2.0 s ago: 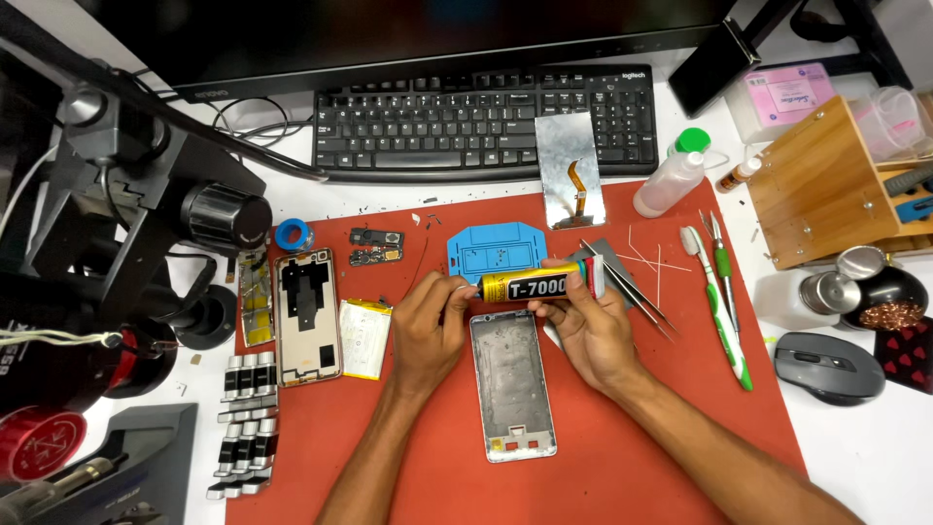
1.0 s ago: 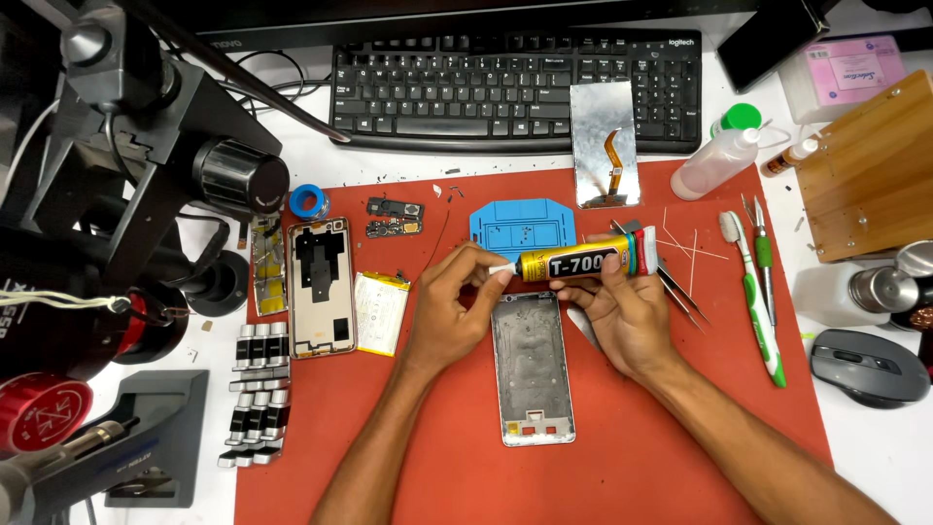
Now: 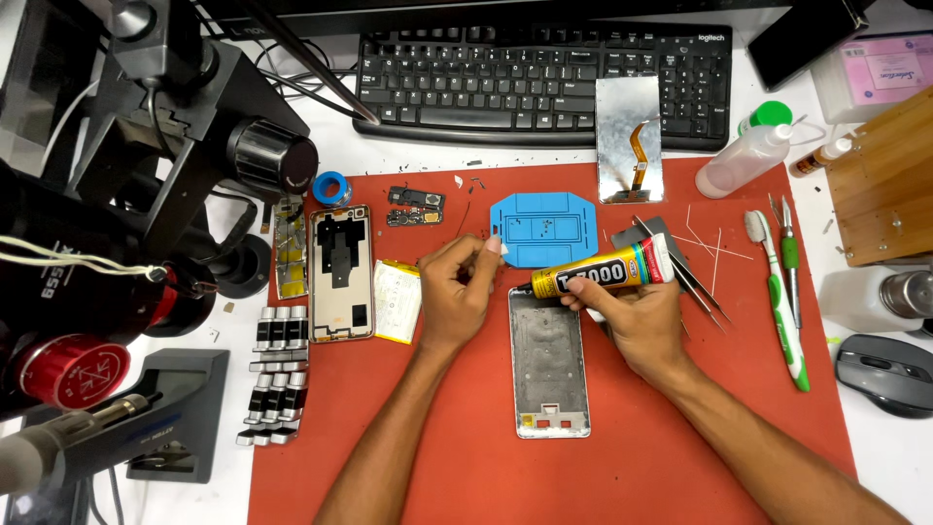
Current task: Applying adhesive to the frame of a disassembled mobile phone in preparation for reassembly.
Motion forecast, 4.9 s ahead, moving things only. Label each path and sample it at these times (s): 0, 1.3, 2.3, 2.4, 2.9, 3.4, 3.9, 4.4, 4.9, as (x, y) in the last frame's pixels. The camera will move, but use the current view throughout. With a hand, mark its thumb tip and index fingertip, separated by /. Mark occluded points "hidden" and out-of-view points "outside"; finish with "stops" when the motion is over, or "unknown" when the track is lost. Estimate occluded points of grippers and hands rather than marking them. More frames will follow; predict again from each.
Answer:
right hand: (566, 280)/(577, 274) (568, 278)/(578, 280) (572, 279)/(582, 283) (574, 276)/(583, 282) (576, 275)/(584, 282) (580, 275)/(588, 284) (584, 272)/(592, 284) stops

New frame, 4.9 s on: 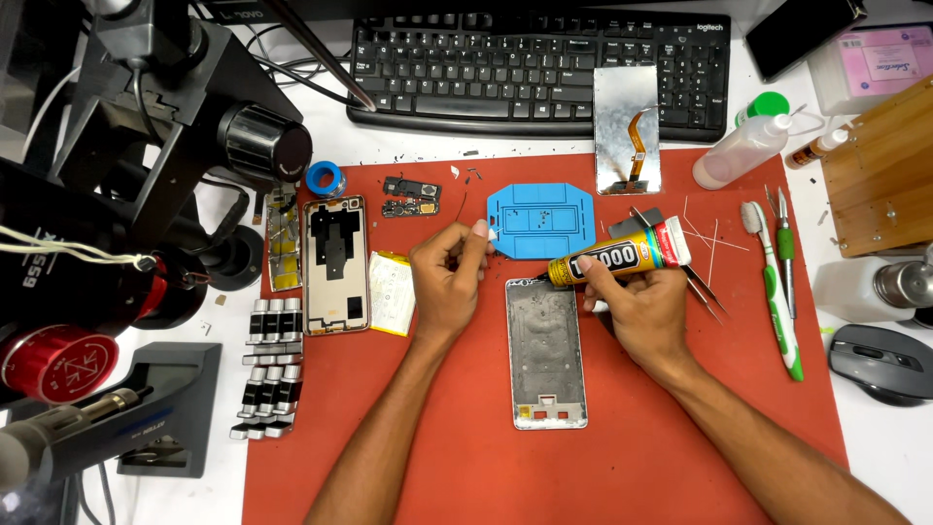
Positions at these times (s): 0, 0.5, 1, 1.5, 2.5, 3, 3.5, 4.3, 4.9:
yellow T-7000 glue tube: (614, 257) (610, 257) (605, 260) (594, 263) (583, 269) (585, 269) (602, 258) (608, 255) (625, 253)
small white glue cap: (491, 233) (491, 234) (491, 234) (488, 233) (489, 233) (488, 233) (488, 232) (468, 290) hidden
left hand: (478, 224)/(492, 255) (479, 224)/(492, 255) (477, 223)/(492, 255) (477, 224)/(492, 254) (477, 223)/(492, 254) (476, 224)/(491, 254) (475, 225)/(488, 246) (471, 293)/(473, 285) (497, 331)/(514, 274)
right hand: (587, 262)/(593, 272) (583, 263)/(592, 275) (576, 267)/(586, 273) (562, 271)/(578, 269) (553, 276)/(566, 272) (550, 275)/(566, 273) (578, 269)/(582, 269) (591, 259)/(592, 264) (607, 251)/(607, 253)

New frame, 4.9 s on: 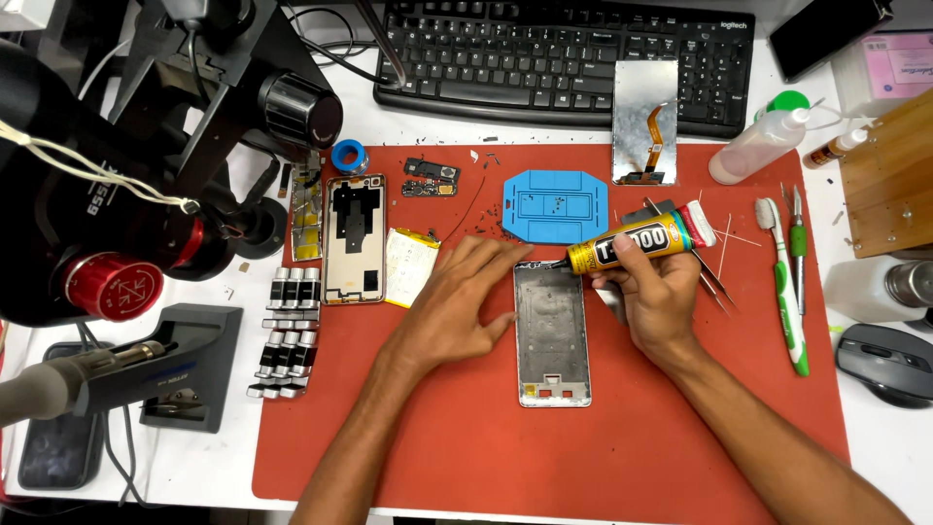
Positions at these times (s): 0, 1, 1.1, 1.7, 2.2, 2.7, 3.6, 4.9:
yellow T-7000 glue tube: (637, 241) (639, 277) (633, 280) (620, 278) (627, 270) (634, 272) (610, 299) (606, 301)
gray metal phone frame: (553, 334) (584, 354) (586, 353) (594, 336) (585, 343) (589, 333) stops
left hand: (507, 309)/(527, 253) (540, 370)/(569, 268) (543, 371)/(576, 276) (564, 376)/(537, 286) (541, 381)/(529, 287) (544, 377)/(521, 299) stops
right hand: (619, 238)/(619, 241) (625, 279)/(617, 275) (620, 283)/(611, 277) (603, 287)/(596, 281) (611, 272)/(607, 271) (609, 274)/(614, 272) (577, 306)/(600, 300) (571, 311)/(596, 300)

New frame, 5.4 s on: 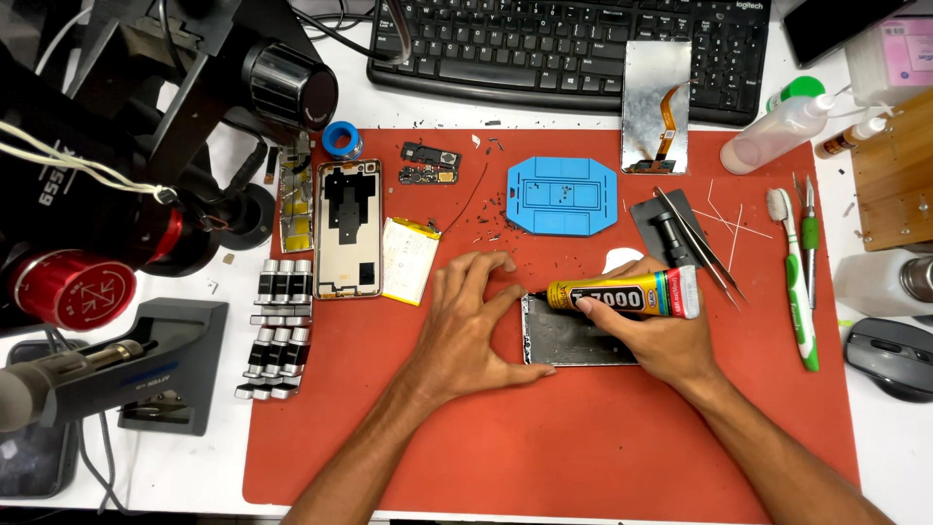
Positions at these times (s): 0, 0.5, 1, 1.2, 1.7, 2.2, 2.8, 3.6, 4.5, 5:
yellow T-7000 glue tube: (620, 295) (623, 294) (626, 292) (627, 291) (630, 289) stops

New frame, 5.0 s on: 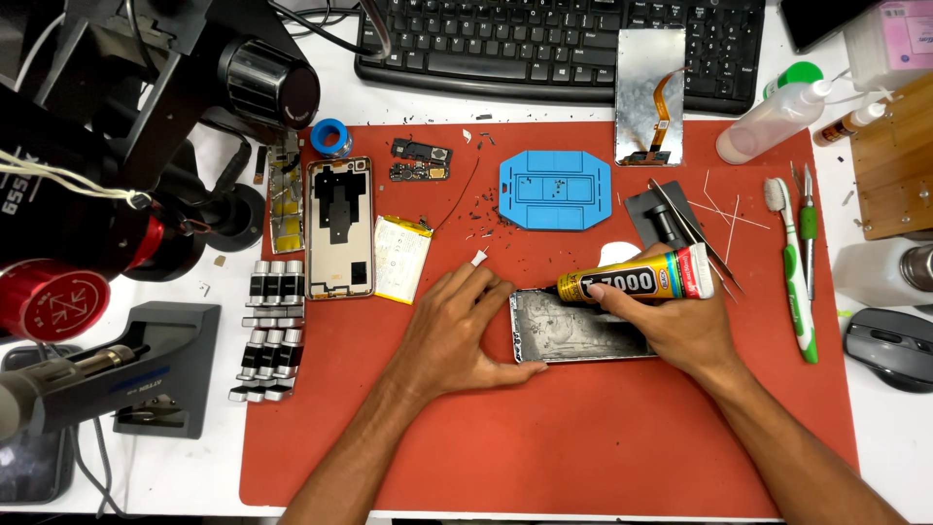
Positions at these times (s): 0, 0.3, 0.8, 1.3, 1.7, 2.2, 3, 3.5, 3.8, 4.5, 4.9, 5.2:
right hand: (593, 288)/(617, 283) (593, 290)/(619, 283) (594, 289)/(620, 281) (595, 287)/(620, 282) (595, 286)/(621, 280) (600, 287)/(627, 281) (602, 285)/(628, 279) (604, 284)/(630, 279) (604, 284)/(632, 279) stops

